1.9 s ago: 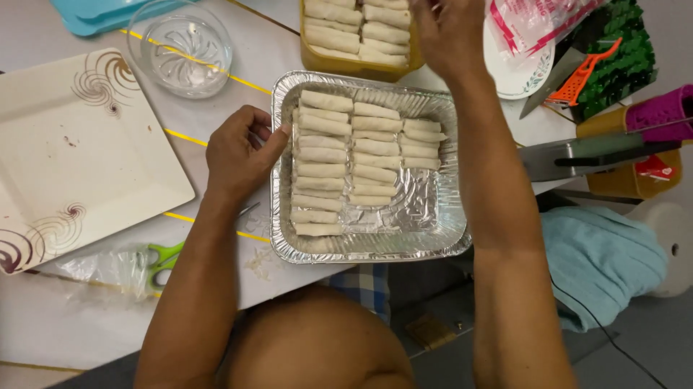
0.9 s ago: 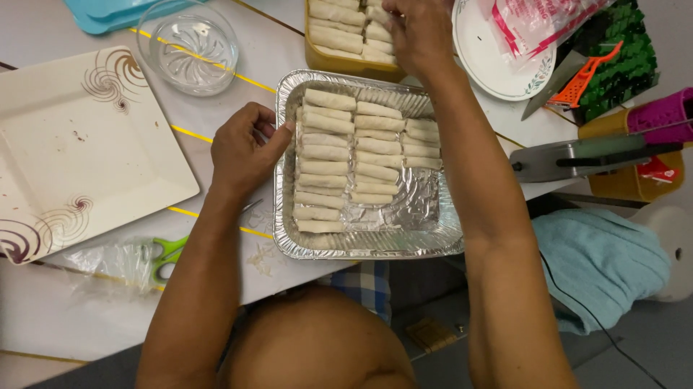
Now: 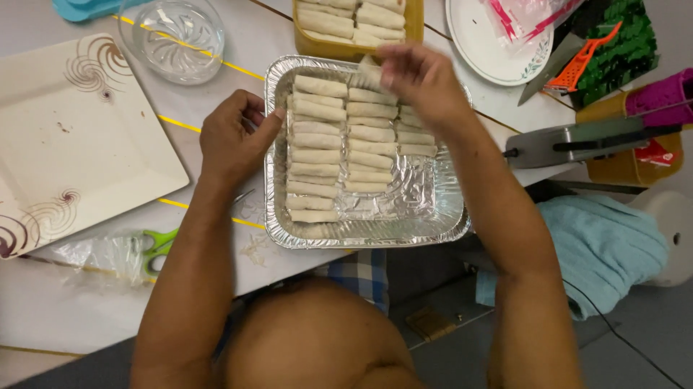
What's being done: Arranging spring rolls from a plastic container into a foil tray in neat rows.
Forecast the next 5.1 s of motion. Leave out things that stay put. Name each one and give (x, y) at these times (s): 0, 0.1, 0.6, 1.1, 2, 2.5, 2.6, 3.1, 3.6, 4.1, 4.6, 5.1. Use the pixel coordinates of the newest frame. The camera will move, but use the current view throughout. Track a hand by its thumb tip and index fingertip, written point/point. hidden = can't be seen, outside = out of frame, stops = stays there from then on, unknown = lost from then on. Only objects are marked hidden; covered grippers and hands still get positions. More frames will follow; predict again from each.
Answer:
pale spring roll: (370, 73) (368, 84) (373, 111) (376, 123) (319, 127) stops
right hand: (384, 81)/(378, 56) (383, 112)/(375, 90) (401, 111)/(393, 105) (391, 137)/(391, 117) (334, 137)/(332, 124) (332, 140)/(340, 114) (336, 138)/(345, 112) (370, 104)/(374, 84) (396, 28)/(391, 42) (377, 28)/(382, 18) (376, 30)/(382, 19) (377, 32)/(380, 9)

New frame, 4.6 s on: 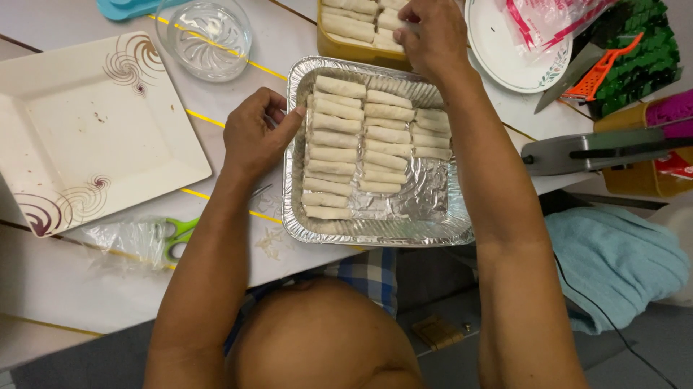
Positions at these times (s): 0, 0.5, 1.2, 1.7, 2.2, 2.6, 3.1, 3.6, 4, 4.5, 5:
pale spring roll: (392, 21) (397, 23) (339, 122) (331, 137) stops
right hand: (396, 33)/(402, 22) (396, 34)/(401, 13) (348, 131)/(352, 117) (337, 142)/(343, 133) (340, 145)/(351, 124) (424, 54)/(429, 34) (435, 20)/(435, 2) (418, 8)/(431, 15) (421, 8)/(421, 10) (426, 5)/(435, 10) outside

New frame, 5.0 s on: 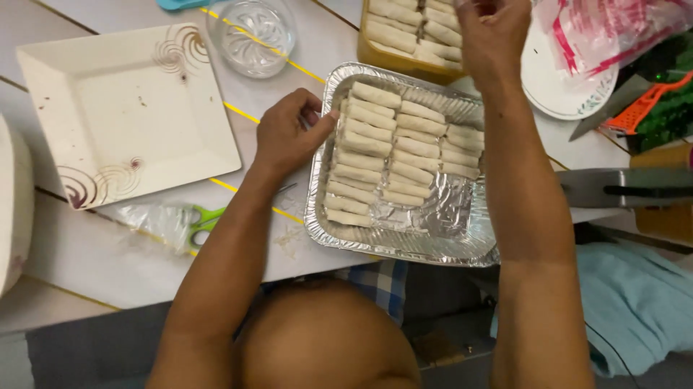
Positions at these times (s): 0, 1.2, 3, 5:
right hand: outside (225, 104)/(193, 85) unknown

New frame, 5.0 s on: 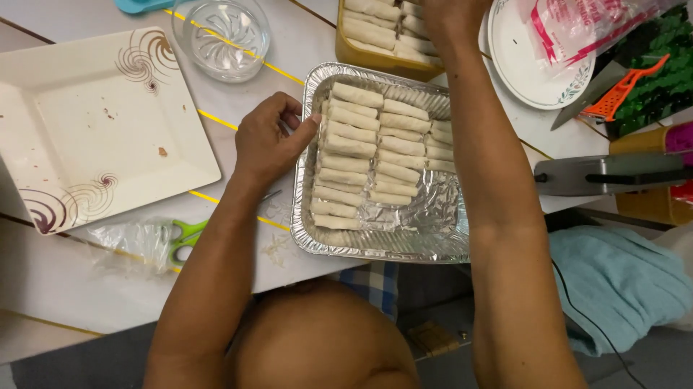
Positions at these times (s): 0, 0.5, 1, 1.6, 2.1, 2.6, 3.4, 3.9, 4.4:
pale spring roll: hidden (437, 18) (347, 173) stops
left hand: (314, 118)/(301, 116) (315, 125)/(300, 123) (315, 128)/(302, 129) (318, 129)/(301, 131) (320, 127)/(303, 134) (321, 126)/(303, 127) stops

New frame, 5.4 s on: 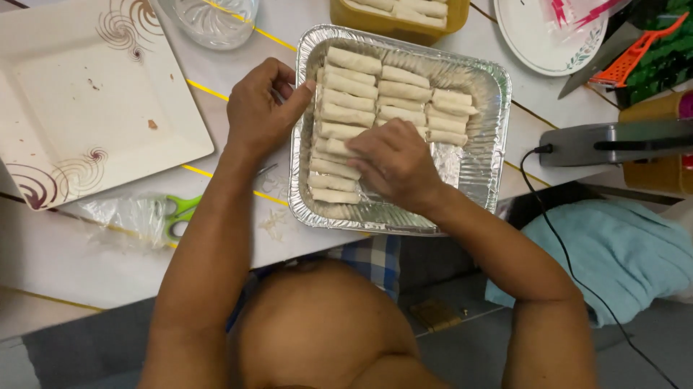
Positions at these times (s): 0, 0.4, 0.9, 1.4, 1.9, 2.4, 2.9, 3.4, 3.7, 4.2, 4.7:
pale spring roll: (340, 148) (339, 148) (346, 158) (345, 160) (344, 158) (344, 165) (343, 165) (342, 164) (342, 172) (407, 104) (404, 103)
right hand: (348, 159)/(350, 145) (335, 159)/(353, 138) (341, 167)/(368, 126) (340, 168)/(365, 149) (338, 166)/(364, 150) (374, 148)/(395, 128) (348, 183)/(359, 164) (347, 174)/(359, 166) (357, 179)/(362, 169) (413, 112)/(423, 103) (425, 110)/(439, 84)

